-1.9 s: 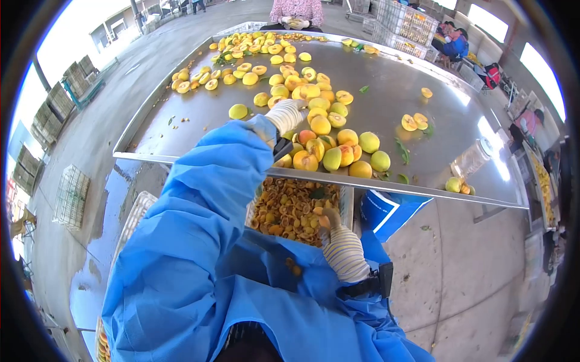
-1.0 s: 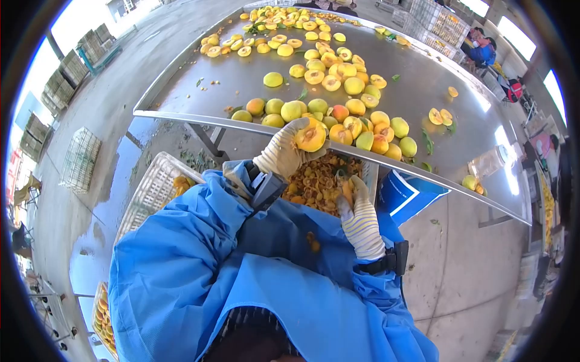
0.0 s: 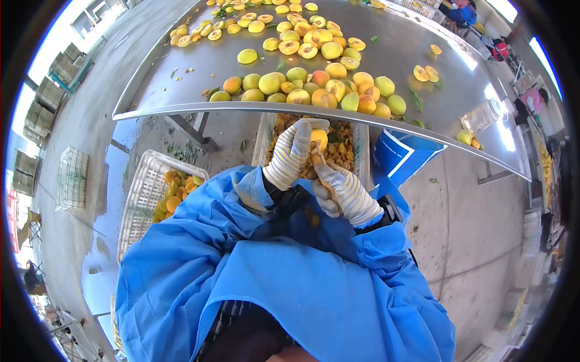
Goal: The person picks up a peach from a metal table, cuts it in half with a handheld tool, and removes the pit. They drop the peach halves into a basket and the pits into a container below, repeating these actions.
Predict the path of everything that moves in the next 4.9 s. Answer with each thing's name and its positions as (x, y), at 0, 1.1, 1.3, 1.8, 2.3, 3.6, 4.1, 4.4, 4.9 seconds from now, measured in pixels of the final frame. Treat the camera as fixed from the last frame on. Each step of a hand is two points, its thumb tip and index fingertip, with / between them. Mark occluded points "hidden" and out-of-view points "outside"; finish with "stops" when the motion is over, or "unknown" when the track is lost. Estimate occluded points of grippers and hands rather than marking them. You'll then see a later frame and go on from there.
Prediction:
pitting tool with orange wooden handle: (319, 166) (342, 151) (346, 167) (344, 173) (349, 171) (339, 165) (336, 169) stops
yellow peach half: (318, 140) (302, 136) (259, 135) hidden hidden hidden hidden hidden hidden
yellow peach half: (335, 90) (335, 90) (335, 90) (335, 90) (334, 78) (336, 147) (335, 151) (329, 158) (330, 154)
left hand: (305, 127)/(325, 127) (295, 112)/(312, 118) (255, 112)/(266, 116) (254, 118)/(260, 96) (331, 81)/(335, 68) (320, 132)/(334, 129) (322, 132)/(335, 133) (322, 138)/(334, 145) (320, 131)/(337, 142)
right hand: (322, 163)/(314, 179) (340, 164)/(336, 165) (342, 176)/(350, 157) (339, 181)/(345, 165) (343, 179)/(349, 162) (331, 177)/(334, 168) (330, 179)/(343, 173) (328, 184)/(339, 178) (325, 183)/(334, 174)

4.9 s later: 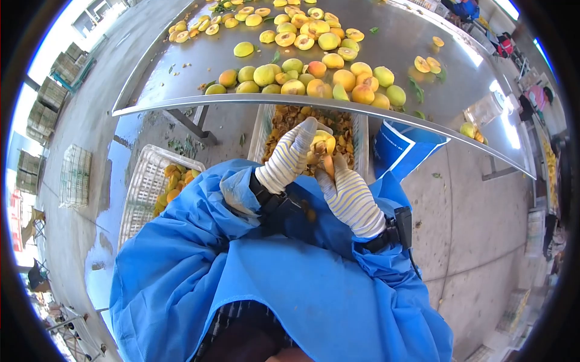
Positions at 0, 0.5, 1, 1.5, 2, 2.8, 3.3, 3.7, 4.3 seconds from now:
pitting tool with orange wooden handle: (328, 164) (323, 166) (318, 164) (322, 165) (320, 164) (339, 153) (343, 144) (335, 127) (355, 103)
yellow peach half: (322, 144) (320, 149) (320, 149) (325, 143) (324, 142) (236, 129) hidden hidden hidden
left hand: (309, 120)/(330, 132) (317, 120)/(330, 143) (331, 126)/(335, 132) (329, 125)/(339, 129) (322, 124)/(338, 129) (222, 104)/(246, 108) (187, 134)/(189, 119) (314, 33)/(312, 16) (297, 50)/(288, 40)
right hand: (318, 175)/(328, 165) (316, 180)/(319, 176) (316, 161)/(312, 180) (332, 155)/(316, 174) (332, 152)/(317, 173) (336, 164)/(343, 140) (331, 150)/(354, 149) (329, 130)/(340, 124) (342, 104)/(347, 99)

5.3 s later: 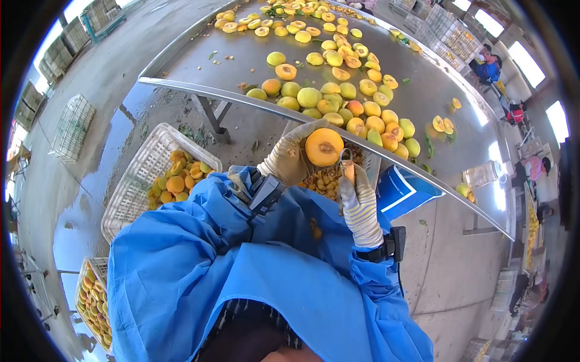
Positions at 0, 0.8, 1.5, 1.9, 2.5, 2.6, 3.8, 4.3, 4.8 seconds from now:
pitting tool with orange wooden handle: (349, 170) (327, 187) (331, 185) (327, 189) (340, 186) (355, 183) (360, 197) (365, 176) (361, 181)
orange peach half: (324, 147) (323, 176) (325, 171) (324, 176) (326, 163) (316, 157) hidden hidden hidden
red-blushed peach half: (354, 108) (354, 108) (354, 108) (354, 108) (354, 108) (354, 108) hidden (353, 152) (362, 161)
left hand: (311, 123)/(327, 121) (328, 158)/(332, 159) (325, 144)/(335, 160) (332, 152)/(333, 168) (324, 132)/(341, 148) (313, 127)/(327, 139) (369, 113)/(364, 102) (354, 129)/(364, 137) (355, 148)/(368, 150)
right hand: (342, 180)/(344, 168) (326, 196)/(333, 191) (327, 196)/(326, 199) (326, 193)/(319, 208) (352, 182)/(336, 199) (368, 181)/(346, 194) (358, 205)/(362, 195) (359, 187)/(362, 181) (362, 187)/(345, 196)

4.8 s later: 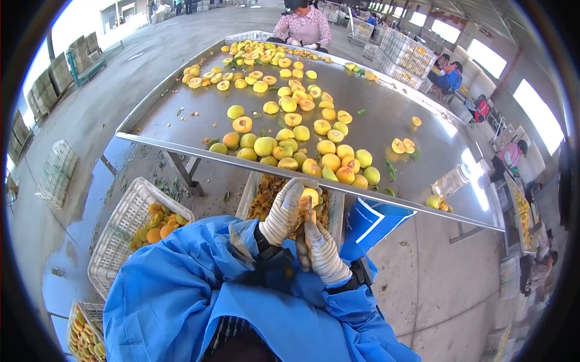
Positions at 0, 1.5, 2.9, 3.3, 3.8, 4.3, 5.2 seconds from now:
pitting tool with orange wooden handle: (311, 216) (300, 218) (304, 223) (308, 221) (307, 225) (307, 229) (330, 219)
red-blushed peach half: (309, 197) (300, 209) (305, 212) (305, 209) (307, 207) (307, 211) (253, 194)
left hand: (299, 187)/(315, 187) (303, 186)/(312, 204) (305, 188)/(315, 202) (304, 180)/(319, 199) (305, 182)/(316, 199) (307, 185)/(316, 200) (251, 198)/(257, 184)
right hand: (311, 222)/(300, 232) (302, 224)/(296, 238) (304, 226)/(299, 238) (309, 224)/(304, 236) (315, 219)/(301, 236) (314, 222)/(302, 238) (326, 228)/(336, 208)

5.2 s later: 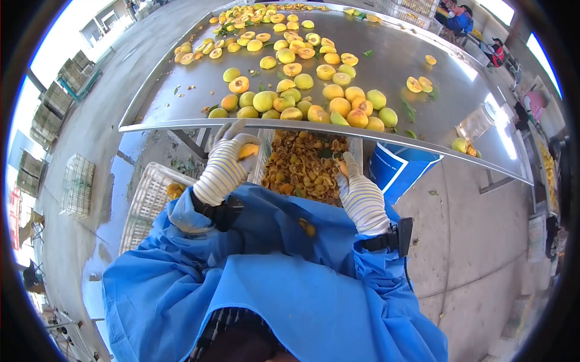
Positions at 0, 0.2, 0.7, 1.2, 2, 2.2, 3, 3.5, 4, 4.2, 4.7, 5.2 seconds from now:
pitting tool with orange wooden handle: (343, 168) (345, 174) (350, 167) (349, 162) (361, 155) (339, 160) (322, 164) (320, 175) (310, 181) (309, 184) stops
orange peach half: (340, 107) (340, 107) (340, 107) (340, 107) (326, 90) (312, 129) (315, 149) (321, 158) (307, 165) (308, 167) (308, 165) (313, 162)
left hand: (250, 157)/(254, 140) (194, 175)/(194, 157) (345, 112)/(346, 99) (310, 85)/(310, 73) (330, 85)/(328, 75) (300, 108)/(315, 106) (305, 150)/(314, 132) (307, 135)/(319, 137) (303, 135)/(315, 147) (310, 140)/(319, 151) (309, 134)/(322, 147) (306, 130)/(321, 139)
right hand: (339, 179)/(349, 156) (344, 184)/(350, 158) (347, 177)/(355, 157) (343, 172)/(346, 161) (358, 164)/(355, 161) (333, 170)/(339, 161) (319, 170)/(312, 177) (313, 186)/(318, 180) (303, 193)/(306, 185) (299, 194)/(311, 181) (320, 176)/(308, 197) (321, 177)/(309, 196)

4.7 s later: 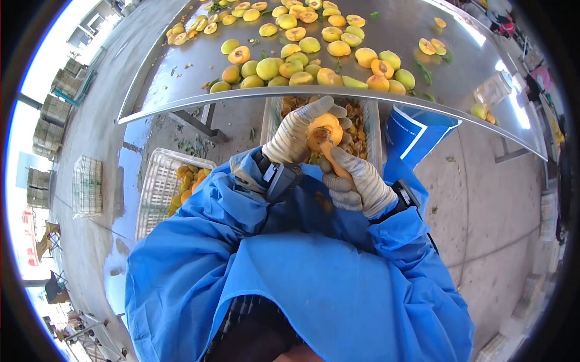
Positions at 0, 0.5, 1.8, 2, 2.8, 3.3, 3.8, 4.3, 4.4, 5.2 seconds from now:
pitting tool with orange wooden handle: (333, 160) (332, 156) (357, 141) (357, 148) (380, 133) (374, 128) (346, 140) (346, 132) (338, 135) (329, 143)
orange peach half: (324, 132) (327, 129) (223, 107) hidden hidden hidden hidden hidden hidden hidden
orange peach half: (382, 69) (382, 69) (382, 69) (382, 69) (358, 65) (336, 62) (325, 123) (311, 121) (314, 124) (321, 127)
left hand: (324, 97)/(339, 112) (320, 93)/(338, 103) (239, 112)/(235, 97) (186, 154)/(178, 139) (386, 78)/(375, 68) (341, 49)/(343, 49) (314, 101)/(338, 108) (299, 98)/(315, 98) (303, 99)/(321, 101) (308, 103)/(327, 113)
right hand: (340, 144)/(329, 169) (342, 146)/(329, 168) (354, 154)/(363, 125) (354, 161)/(362, 135) (372, 144)/(371, 127) (365, 144)/(363, 133) (339, 149)/(351, 141) (342, 144)/(349, 139) (336, 148)/(347, 140) (328, 155)/(333, 147)

